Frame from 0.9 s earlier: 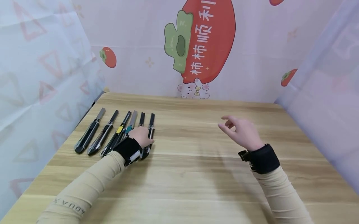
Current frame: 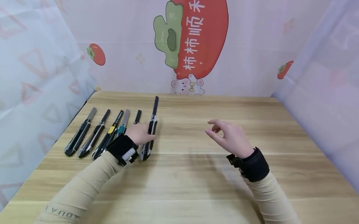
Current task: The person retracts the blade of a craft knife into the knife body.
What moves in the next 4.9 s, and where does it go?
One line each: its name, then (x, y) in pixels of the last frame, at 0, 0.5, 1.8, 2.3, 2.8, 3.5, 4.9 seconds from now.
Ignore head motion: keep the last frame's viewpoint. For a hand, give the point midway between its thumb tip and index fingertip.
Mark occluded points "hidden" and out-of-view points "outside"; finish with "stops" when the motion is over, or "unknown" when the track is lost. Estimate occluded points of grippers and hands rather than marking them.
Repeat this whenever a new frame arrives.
black and silver craft knife: (151, 129) (196, 140) (205, 134) (202, 136) (196, 137) (196, 142) (190, 134)
left hand: (149, 139) (191, 151) (203, 156) (198, 152) (195, 154) (193, 155) (192, 148)
right hand: (204, 129) (192, 135) (198, 131) (192, 134) (187, 141) (184, 145) (188, 133)

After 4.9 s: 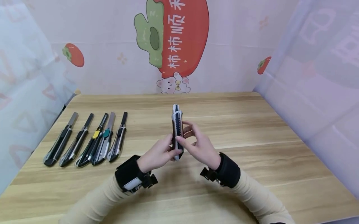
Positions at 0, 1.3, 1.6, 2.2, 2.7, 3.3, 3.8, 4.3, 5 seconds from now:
black and silver craft knife: (178, 131) (262, 125) (263, 127) (263, 127) (264, 128) stops
black and silver craft knife: (119, 138) (123, 131) (123, 131) (124, 131) (137, 123) (174, 116) (179, 119) (181, 117) (178, 119)
left hand: (181, 145) (117, 131) (116, 141) (118, 138) (136, 124) (173, 118) (178, 123) (175, 134) (179, 149)
right hand: (176, 131) (259, 125) (261, 129) (263, 130) (228, 109) (170, 112) (175, 119) (176, 117) (172, 118)

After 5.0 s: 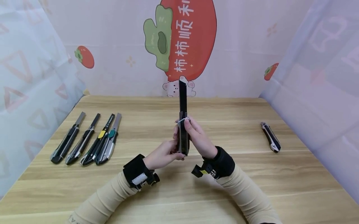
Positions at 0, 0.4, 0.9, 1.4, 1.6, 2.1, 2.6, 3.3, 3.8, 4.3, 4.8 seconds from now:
black and silver craft knife: (183, 123) (184, 126) (184, 127) (181, 125) (182, 126) (180, 127) (177, 126) (176, 125) (174, 127) (175, 129) (174, 127)
left hand: (183, 153) (184, 156) (182, 156) (183, 151) (183, 152) (180, 151) (179, 149) (177, 144) (176, 148) stops
right hand: (177, 121) (177, 126) (174, 128) (173, 124) (173, 127) (171, 130) (168, 131) (167, 130) (166, 134) (164, 137) (169, 129)

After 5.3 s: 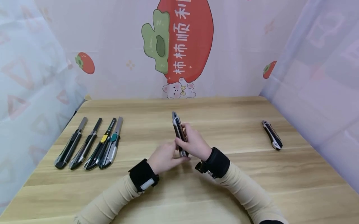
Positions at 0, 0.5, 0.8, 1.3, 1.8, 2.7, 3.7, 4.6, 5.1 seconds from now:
black and silver craft knife: (179, 134) (210, 121) (239, 124) (251, 132) (253, 133) (256, 133) stops
craft knife with teal slider: (112, 143) (112, 143) (116, 137) (119, 138) (123, 137) (129, 128) (181, 118) (186, 112) (184, 118)
left hand: (183, 151) (135, 142) (115, 150) (112, 149) (115, 147) (122, 137) (179, 130) (183, 150) (183, 143)
right hand: (174, 132) (206, 119) (236, 122) (248, 132) (251, 134) (242, 120) (175, 122) stops

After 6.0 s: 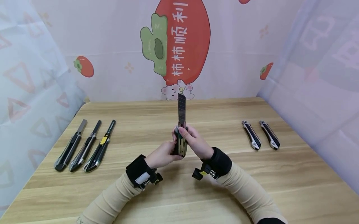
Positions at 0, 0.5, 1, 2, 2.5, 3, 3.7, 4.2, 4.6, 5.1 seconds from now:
left hand: (181, 156) (180, 156) (180, 155) (178, 150) (178, 150) (177, 148) (176, 150) (177, 151) (177, 147) (182, 145)
right hand: (174, 132) (172, 134) (170, 136) (169, 139) (169, 136) (167, 137) (167, 143) (168, 140) (171, 129) (176, 131)

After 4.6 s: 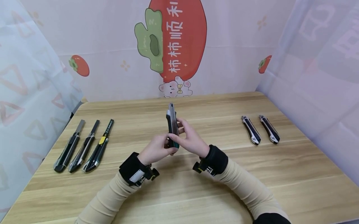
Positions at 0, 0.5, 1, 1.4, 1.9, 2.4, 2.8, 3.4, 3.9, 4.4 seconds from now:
craft knife with teal slider: (173, 128) (179, 133) (209, 122) (226, 127) (228, 129) stops
craft knife with yellow slider: (99, 146) (99, 146) (99, 146) (96, 143) (97, 143) (97, 141) (127, 124) (165, 121) (165, 114) (165, 111)
left hand: (175, 145) (180, 143) (108, 130) (91, 147) (93, 151) (96, 151) (128, 136) (166, 133) (171, 129) (170, 141)
right hand: (168, 127) (174, 129) (206, 121) (224, 126) (228, 130) (226, 121) (179, 122) (164, 123) (165, 119) (164, 119)

